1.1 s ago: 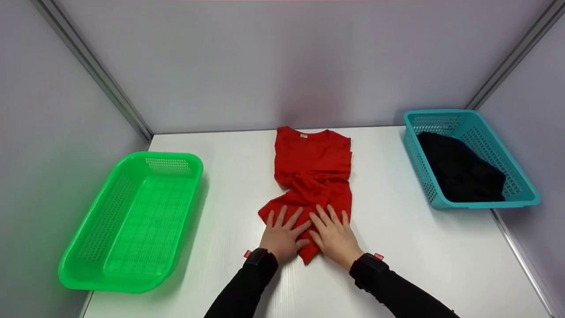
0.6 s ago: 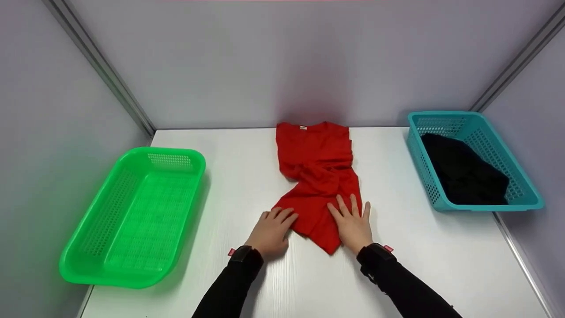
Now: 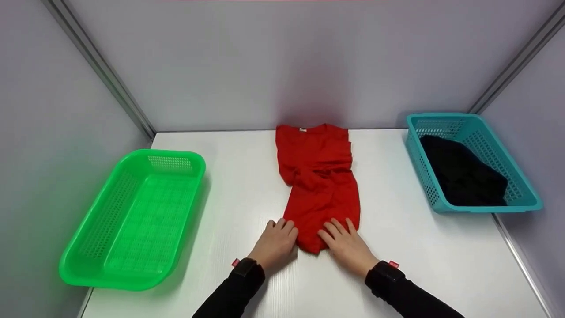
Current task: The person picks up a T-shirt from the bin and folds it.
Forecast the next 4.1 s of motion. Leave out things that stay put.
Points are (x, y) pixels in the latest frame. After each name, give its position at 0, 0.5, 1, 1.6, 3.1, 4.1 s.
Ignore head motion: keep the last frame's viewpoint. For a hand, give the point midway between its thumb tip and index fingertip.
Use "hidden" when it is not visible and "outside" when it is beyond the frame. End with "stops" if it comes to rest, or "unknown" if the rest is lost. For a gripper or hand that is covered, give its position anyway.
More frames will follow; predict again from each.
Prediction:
left hand: (290, 237) (313, 247) (318, 244) (300, 259) (292, 201) (284, 253)
right hand: (323, 238) (328, 255) (336, 249) (366, 255) (348, 197) (354, 253)

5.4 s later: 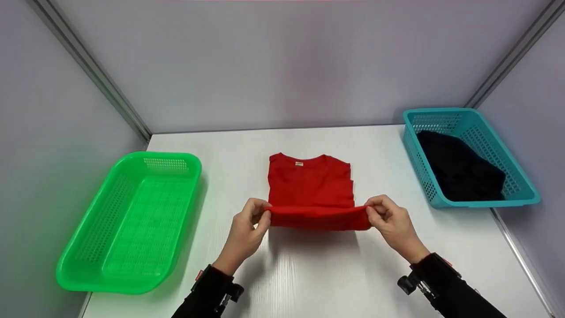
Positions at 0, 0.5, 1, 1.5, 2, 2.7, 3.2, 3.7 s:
red T-shirt: (313, 194) (313, 228) (310, 227) (310, 226) (309, 226) (307, 226) (307, 226) hidden
left hand: (269, 212) (267, 202) (268, 195) (264, 192) (265, 206) (266, 232) (267, 254) unknown
right hand: (365, 210) (352, 196) (341, 189) (344, 189) (344, 207) (347, 225) (351, 240) unknown

